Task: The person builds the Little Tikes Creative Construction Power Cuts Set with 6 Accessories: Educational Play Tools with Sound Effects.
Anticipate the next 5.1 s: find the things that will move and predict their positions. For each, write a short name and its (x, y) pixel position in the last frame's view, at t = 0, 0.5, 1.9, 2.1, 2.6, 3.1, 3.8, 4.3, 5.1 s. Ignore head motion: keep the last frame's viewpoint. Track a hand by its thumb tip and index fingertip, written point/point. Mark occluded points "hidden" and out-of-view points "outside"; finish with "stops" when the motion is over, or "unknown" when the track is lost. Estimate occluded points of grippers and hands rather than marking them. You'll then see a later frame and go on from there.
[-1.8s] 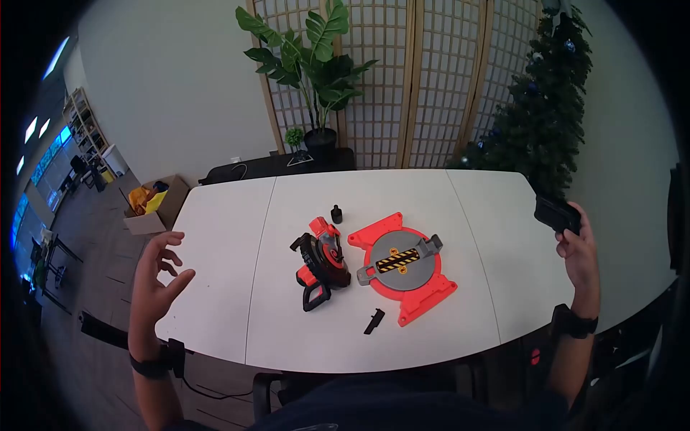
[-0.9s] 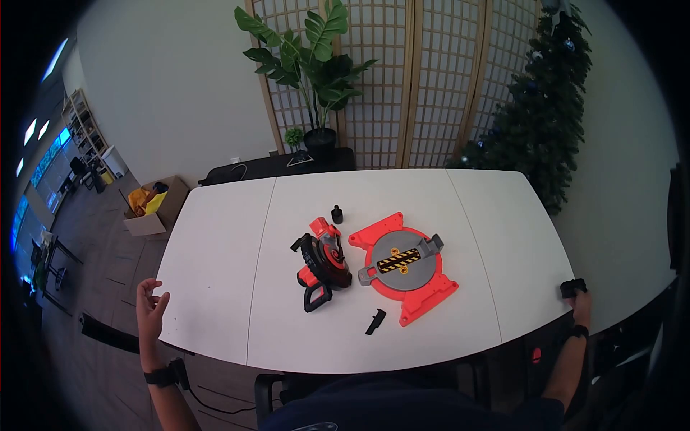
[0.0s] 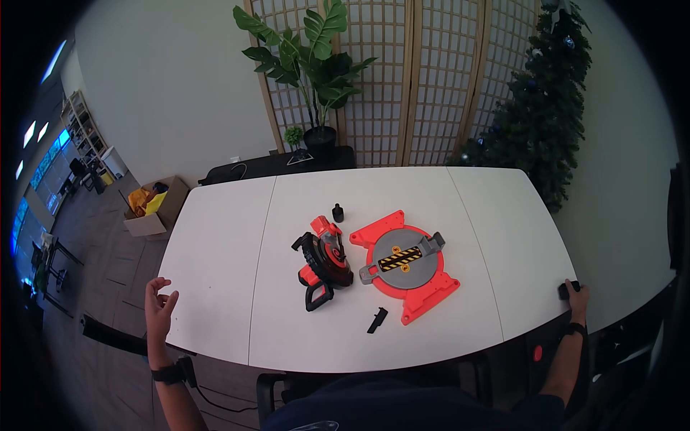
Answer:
black and orange toy saw head: (326, 259) (326, 259) (326, 259) (326, 259) (325, 261) (321, 256) (292, 220) (292, 215) (299, 213)
right hand: (567, 279)/(579, 282) (556, 286)/(581, 275) (430, 279)/(426, 243) (428, 281)/(422, 244) (426, 296)/(416, 248) (430, 299)/(414, 256) (439, 292)/(416, 259) stops

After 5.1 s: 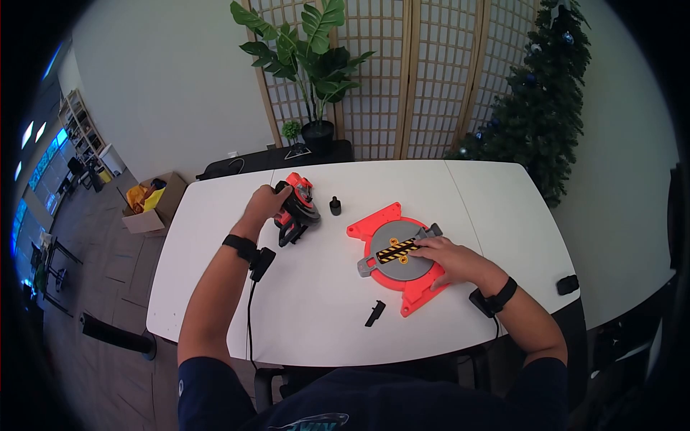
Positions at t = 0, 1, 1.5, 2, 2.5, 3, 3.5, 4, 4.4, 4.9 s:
orange and gray saw base: (401, 251) (401, 251) (398, 250) (386, 250) (385, 249) (385, 249) (385, 249) (381, 250) (372, 252) (370, 252)
black plastic fence piece: (298, 235) (298, 235) (307, 249) (308, 254) (315, 243) (372, 260) (420, 247) (415, 242) (406, 238) (401, 236)
left hand: (289, 184)/(277, 202) (307, 258)/(291, 241) (305, 261)/(296, 252) (302, 262)/(294, 257) (313, 257)/(303, 255) (363, 268)/(360, 255) (337, 265)/(335, 236) (337, 270)/(331, 232) (339, 280)/(333, 225) (346, 275)/(341, 228)
right hand: (438, 285)/(413, 252) (438, 285)/(413, 252) (444, 274)/(412, 252) (433, 247)/(398, 241) (413, 260)/(397, 244) (384, 261)/(384, 252) (414, 283)/(430, 241) (419, 276)/(420, 234) (414, 272)/(407, 232) (399, 268)/(395, 226)

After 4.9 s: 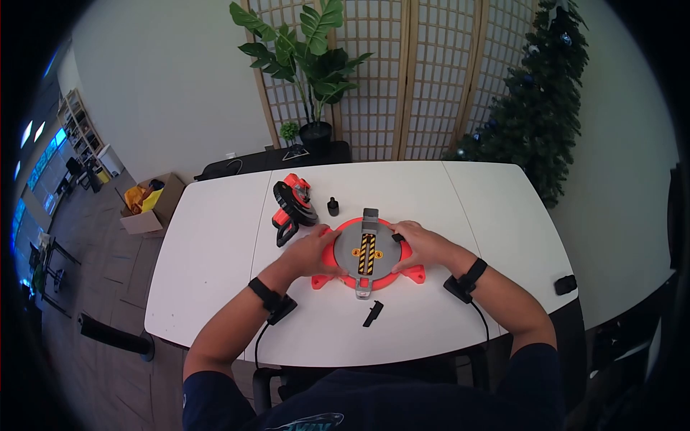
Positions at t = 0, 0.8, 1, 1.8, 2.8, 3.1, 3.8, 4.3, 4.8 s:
right hand: (395, 269)/(392, 227) (395, 268)/(389, 227) (394, 266)/(392, 231) (396, 266)/(391, 230) (397, 266)/(391, 228) (399, 271)/(393, 233) (406, 271)/(397, 242) (398, 249)/(401, 225) (397, 228)/(390, 224)

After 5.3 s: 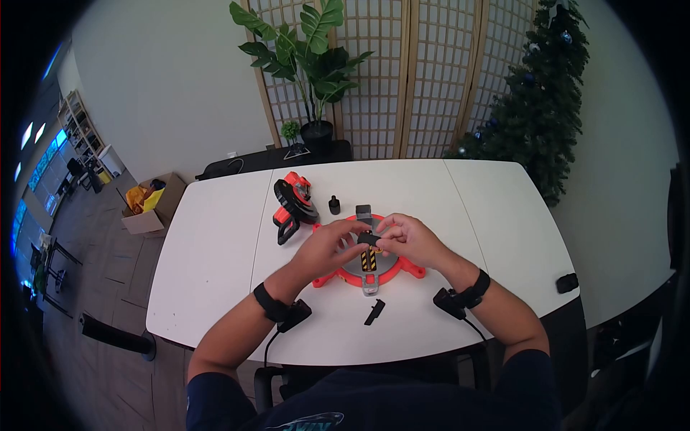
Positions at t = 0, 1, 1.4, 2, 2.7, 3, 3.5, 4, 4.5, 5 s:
black plastic fence piece: (375, 311) (370, 315) (369, 288) (406, 230) (397, 239) (398, 238) (410, 218) (405, 226) (396, 234) (396, 237)
black plastic fence piece: (369, 238) (340, 236) (341, 288) (341, 308) stops
left hand: (365, 248)/(366, 228) (332, 240)/(325, 240) (329, 283)/(328, 280) (335, 286)/(331, 280) (339, 273)/(334, 225) stops
right hand: (380, 240)/(378, 229) (381, 307)/(384, 303) (375, 290)/(373, 283) (401, 227)/(399, 233) (395, 271)/(394, 226) (396, 267)/(394, 223) (402, 229)/(406, 223) (411, 228)/(407, 224) (406, 231)/(403, 227) (406, 234)/(404, 230)

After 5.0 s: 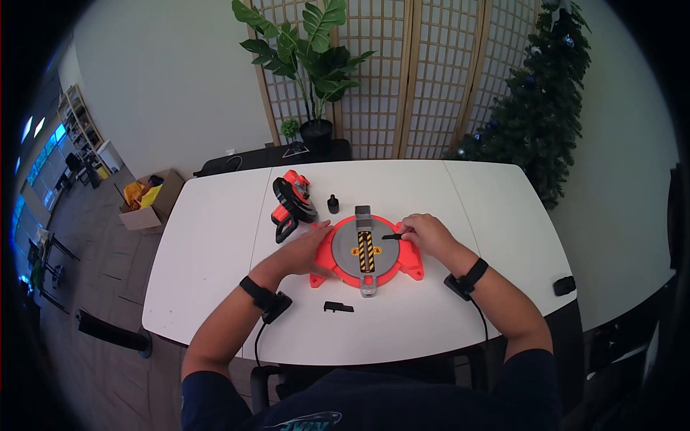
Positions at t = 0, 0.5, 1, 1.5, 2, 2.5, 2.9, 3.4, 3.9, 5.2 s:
black plastic fence piece: (339, 307) (339, 307) (339, 307) (339, 307) (341, 310) (344, 269) (337, 243) stops
left hand: (334, 279)/(332, 224) (327, 277)/(324, 224) (332, 275)/(327, 223) (335, 309)/(339, 294) (333, 313)/(337, 301) (334, 273)/(336, 268) (325, 242)/(330, 238) (324, 236)/(324, 232) stops

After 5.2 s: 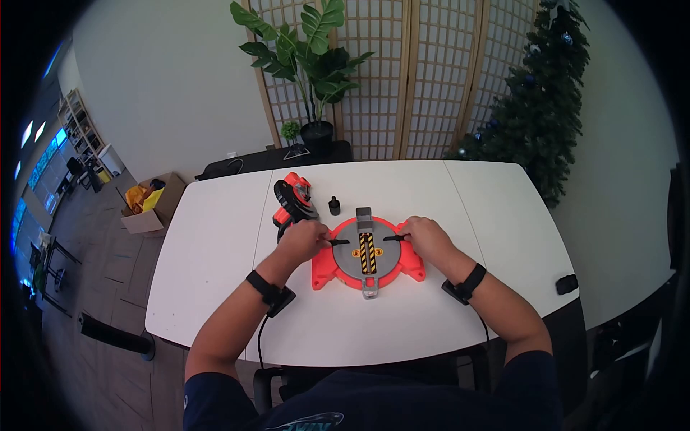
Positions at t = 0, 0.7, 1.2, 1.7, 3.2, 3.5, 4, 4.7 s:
left hand: (326, 242)/(324, 238) (327, 243)/(324, 238) (327, 243)/(325, 238) (327, 244)/(326, 238) (329, 286)/(325, 235) (329, 282)/(322, 233) (289, 193)/(272, 191) (287, 189)/(282, 197)
right hand: (409, 232)/(403, 231) (411, 232)/(401, 231) (409, 233)/(400, 232) (408, 234)/(400, 234) (412, 277)/(401, 229) (412, 279)/(399, 231) (408, 271)/(405, 223) (402, 273)/(398, 225)

